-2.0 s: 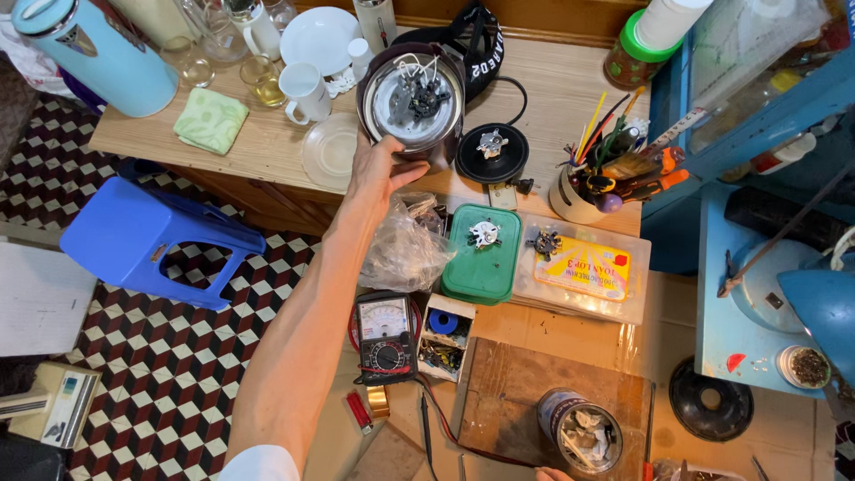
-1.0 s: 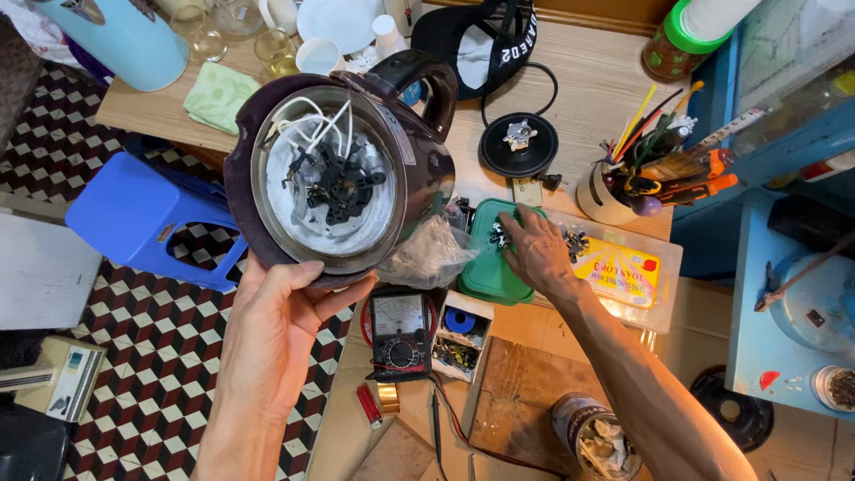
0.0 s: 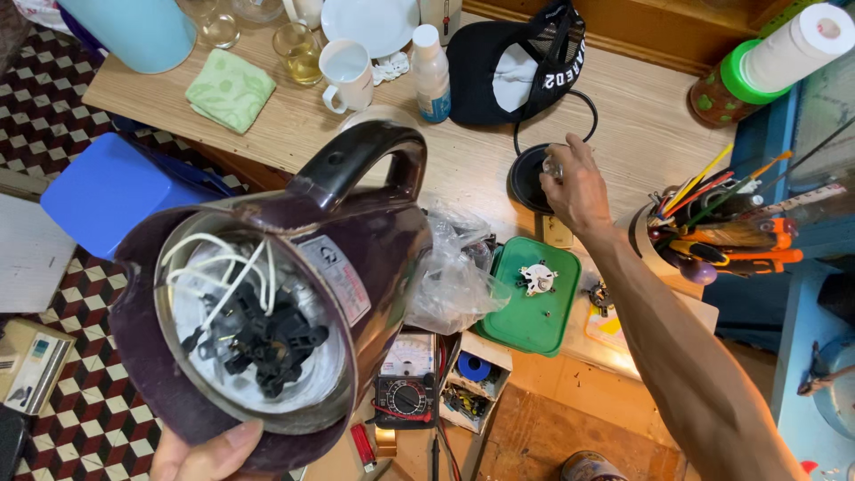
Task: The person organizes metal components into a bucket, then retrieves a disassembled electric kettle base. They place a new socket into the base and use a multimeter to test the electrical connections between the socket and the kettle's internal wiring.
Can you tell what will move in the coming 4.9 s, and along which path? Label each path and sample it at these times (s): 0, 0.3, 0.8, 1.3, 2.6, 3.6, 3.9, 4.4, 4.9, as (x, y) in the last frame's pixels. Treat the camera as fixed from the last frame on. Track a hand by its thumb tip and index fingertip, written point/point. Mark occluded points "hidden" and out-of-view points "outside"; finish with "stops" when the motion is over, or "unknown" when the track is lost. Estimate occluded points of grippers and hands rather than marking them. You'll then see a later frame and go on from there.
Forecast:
dark purple electric kettle: (274, 318) (256, 340) outside outside outside stops
black kettle socket: (265, 341) (255, 386) outside outside outside outside outside (653, 394) (679, 371)
white kettle socket with brass center: (552, 167) (676, 273) hidden hidden hidden hidden hidden outside outside
tin can of metal scraps: (590, 469) (590, 469) outside outside outside stops
left hand: (246, 427)/(227, 352) outside/(214, 386) outside outside outside outside outside (641, 385)/(614, 359) (663, 351)/(628, 322)
right hand: (547, 178)/(552, 149) (702, 270)/(668, 251) outside outside outside outside outside outside outside

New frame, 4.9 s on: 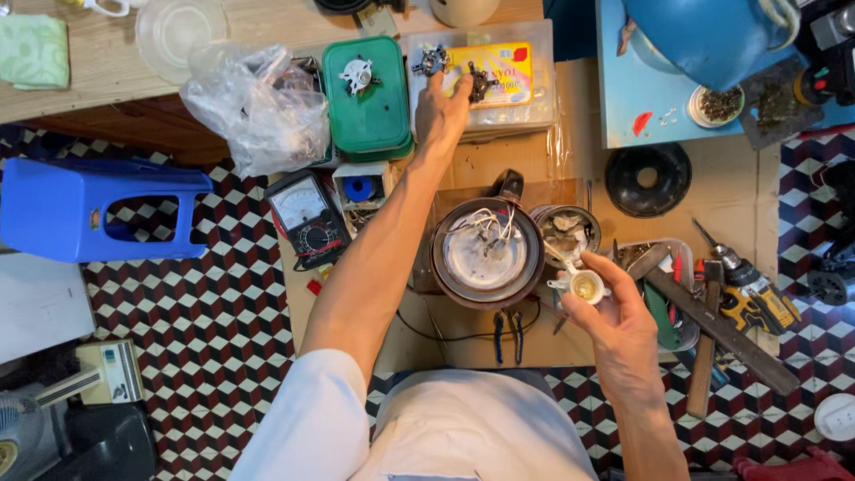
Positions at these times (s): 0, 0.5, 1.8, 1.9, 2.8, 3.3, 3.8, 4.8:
black kettle socket: (478, 83) (457, 82) stops
white kettle socket with brass center: (583, 286) (538, 294) (560, 330) (557, 324) (516, 299) (517, 287) (520, 271) (522, 274)
left hand: (469, 75)/(443, 71) (439, 258)/(420, 228) (497, 319)/(494, 287) (518, 318)/(521, 293) (498, 307)/(481, 280) (481, 298)/(466, 272) (457, 240)/(460, 205) (449, 247)/(438, 244)
right hand: (571, 302)/(585, 260) (529, 303)/(544, 269) (555, 341)/(558, 271) (555, 338)/(546, 271) (527, 311)/(524, 255) (515, 290)/(520, 252) (515, 275)/(521, 243) (517, 279)/(525, 244)

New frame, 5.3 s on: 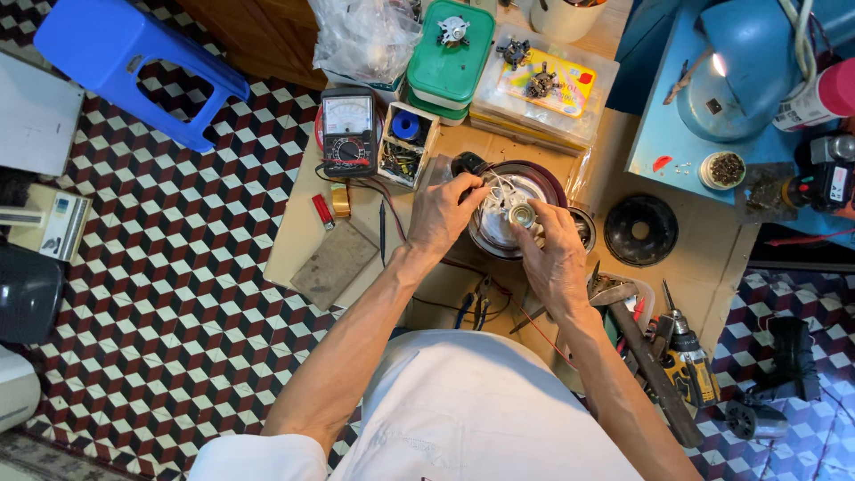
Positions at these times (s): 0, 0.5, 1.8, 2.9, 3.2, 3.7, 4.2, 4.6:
dark purple electric kettle: (514, 207) (509, 207) (503, 212) (530, 198) (530, 211) (550, 207) (562, 199) (544, 205)
left hand: (486, 191)/(479, 182) (485, 194)/(480, 185) (489, 194)/(495, 167) (499, 216)/(483, 178) (508, 222)/(496, 189) (501, 210)/(497, 181) (539, 223)/(531, 179) (537, 229)/(543, 186)
right hand: (515, 226)/(531, 199) (519, 228)/(535, 201) (508, 224)/(518, 197) (561, 227)/(579, 194) (568, 234)/(586, 204) (686, 219)/(684, 210) (712, 173)/(717, 169) (708, 165)/(705, 170)

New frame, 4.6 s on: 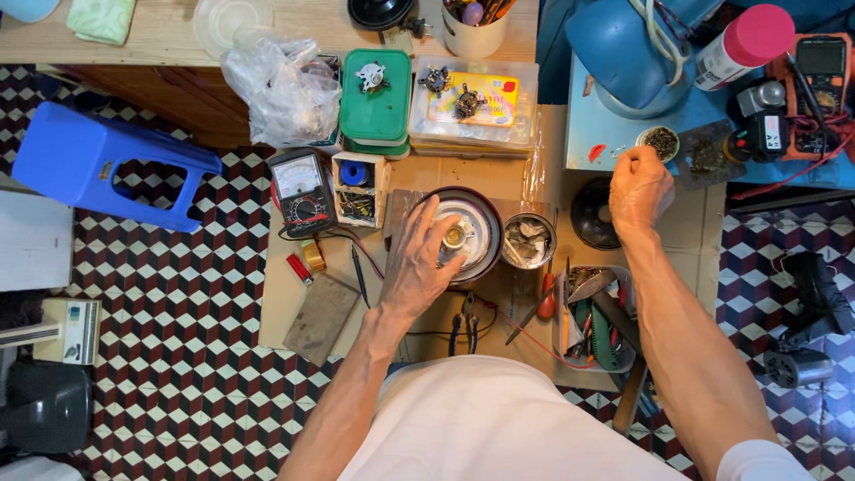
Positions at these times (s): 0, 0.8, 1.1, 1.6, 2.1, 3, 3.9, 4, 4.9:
white kettle socket with brass center: (454, 237) (457, 226) stops
left hand: (462, 256)/(454, 215) (456, 242)/(453, 214) stops
right hand: (624, 151)/(625, 156) (474, 234)/(478, 223) stops

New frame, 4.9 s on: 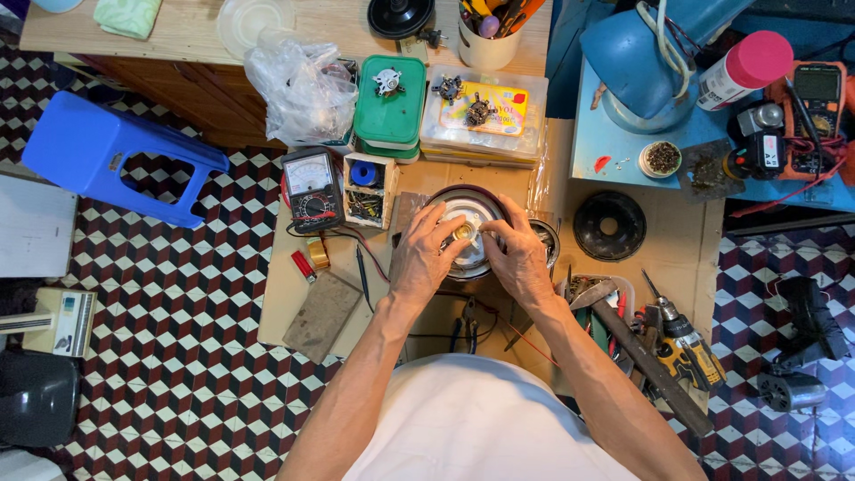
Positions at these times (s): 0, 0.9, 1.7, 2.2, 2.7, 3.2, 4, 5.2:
dark purple electric kettle: (466, 231) (466, 233) (467, 232) (459, 237) (445, 257) (437, 248) stops
white kettle socket with brass center: (464, 231) (465, 233) (462, 235) (454, 247) (454, 247) (454, 247) (454, 247) (445, 265)
left hand: (466, 244)/(461, 217) (466, 247)/(460, 218) (467, 247)/(462, 218) (435, 237)/(413, 196) (403, 234)/(406, 231) (403, 274)/(387, 256) (406, 274)/(402, 256) (428, 269)/(431, 235)
right hand: (484, 236)/(487, 223) (483, 237)/(487, 226) (595, 192)/(603, 186) (613, 178)/(616, 175) (616, 195)/(614, 197) (451, 279)/(455, 275) (446, 260)/(446, 263) (455, 270)/(452, 274)

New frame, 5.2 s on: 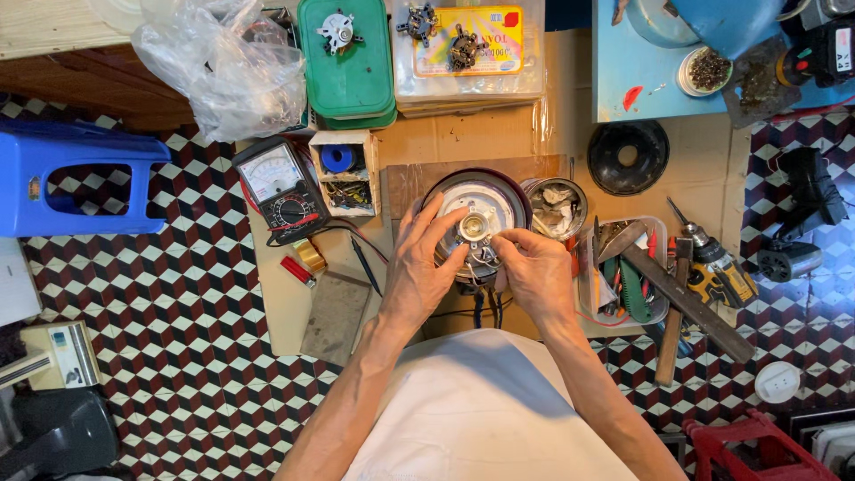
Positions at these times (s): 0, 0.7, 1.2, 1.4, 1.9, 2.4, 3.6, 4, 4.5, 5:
left hand: (466, 250)/(462, 209) (462, 246)/(455, 206) (463, 249)/(456, 206) (462, 248)/(455, 207) (462, 249)/(456, 209) (463, 249)/(457, 209) (469, 229)/(450, 196) (469, 224)/(420, 167) stops

